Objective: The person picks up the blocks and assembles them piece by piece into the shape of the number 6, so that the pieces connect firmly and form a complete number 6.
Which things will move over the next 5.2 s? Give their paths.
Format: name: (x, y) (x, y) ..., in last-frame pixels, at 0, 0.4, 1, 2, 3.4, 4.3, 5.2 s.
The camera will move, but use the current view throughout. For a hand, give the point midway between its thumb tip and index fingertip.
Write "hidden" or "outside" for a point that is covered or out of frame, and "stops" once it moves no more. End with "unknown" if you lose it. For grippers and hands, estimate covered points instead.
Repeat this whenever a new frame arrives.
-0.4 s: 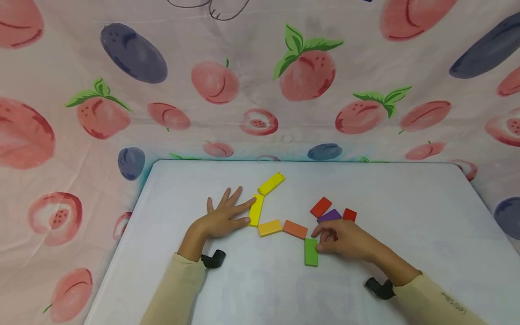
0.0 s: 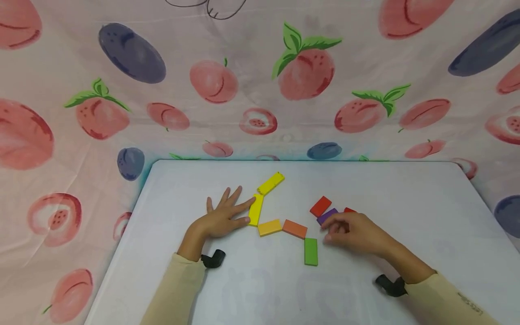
red block: (349, 211) (346, 218) (347, 219) (346, 225) (311, 241) (289, 252) (272, 264)
right hand: (325, 234) (340, 218) (345, 221) (343, 227) (313, 237) (293, 250) (276, 262)

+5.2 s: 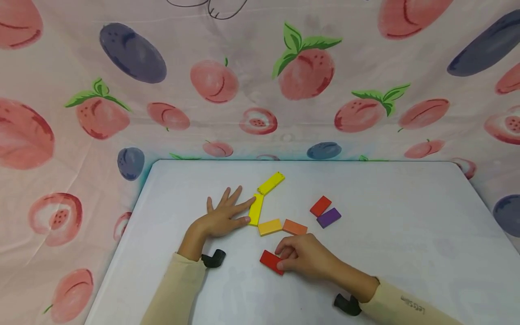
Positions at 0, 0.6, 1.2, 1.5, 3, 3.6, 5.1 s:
red block: (273, 263) (272, 261) (274, 266) (278, 266) (288, 271) (291, 269) (294, 271)
right hand: (276, 261) (268, 259) (270, 267) (273, 266) (293, 279) (296, 275) (305, 272)

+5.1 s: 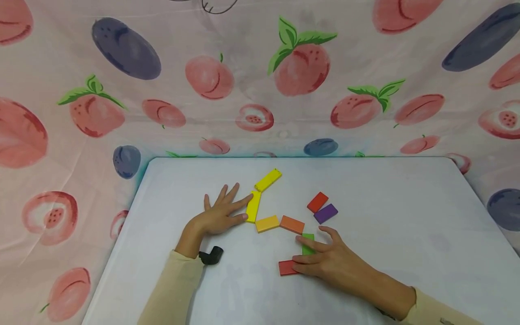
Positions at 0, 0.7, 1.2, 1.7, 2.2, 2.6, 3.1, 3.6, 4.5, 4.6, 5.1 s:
right hand: (302, 268) (305, 269) (306, 269) (307, 270) (305, 279) (304, 280) (304, 280) (305, 279) (305, 274) (307, 270) (317, 241)

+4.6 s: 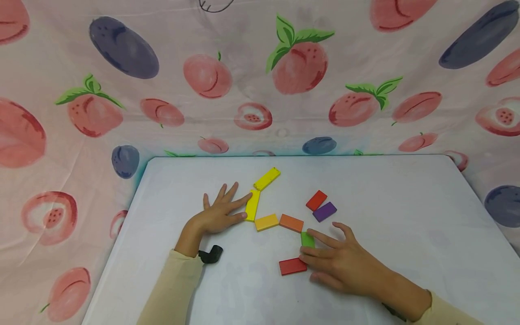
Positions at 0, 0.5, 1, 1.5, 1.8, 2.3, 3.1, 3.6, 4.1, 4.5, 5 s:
purple block: (325, 211) (325, 211) (323, 212) (323, 213) (324, 216) (325, 218) (325, 221) (324, 221) (324, 220) (317, 223) (302, 231)
right hand: (306, 268) (316, 239) (323, 222) (325, 217) (327, 218) (329, 219) (327, 223) (325, 225) (325, 221) (319, 223) (304, 230)

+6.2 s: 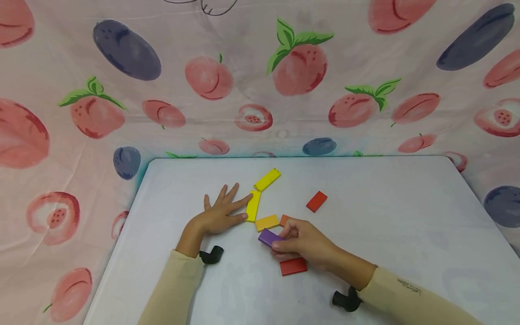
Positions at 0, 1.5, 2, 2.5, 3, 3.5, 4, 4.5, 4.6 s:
purple block: (271, 240) (254, 254) (257, 257) (258, 257) (260, 257) stops
right hand: (277, 241) (259, 254) (261, 257) (262, 257) (265, 256) stops

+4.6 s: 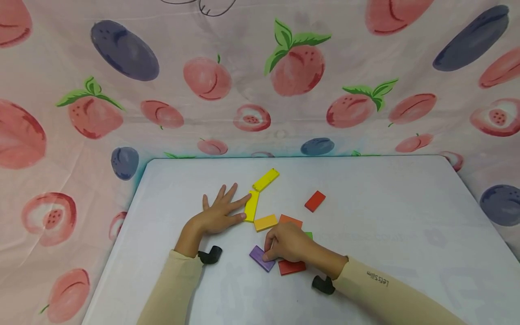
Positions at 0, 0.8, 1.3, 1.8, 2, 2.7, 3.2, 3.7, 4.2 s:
right hand: (265, 257) (267, 257) (268, 256) (281, 228) (292, 216) (317, 195) (314, 199) (313, 202) (317, 201)

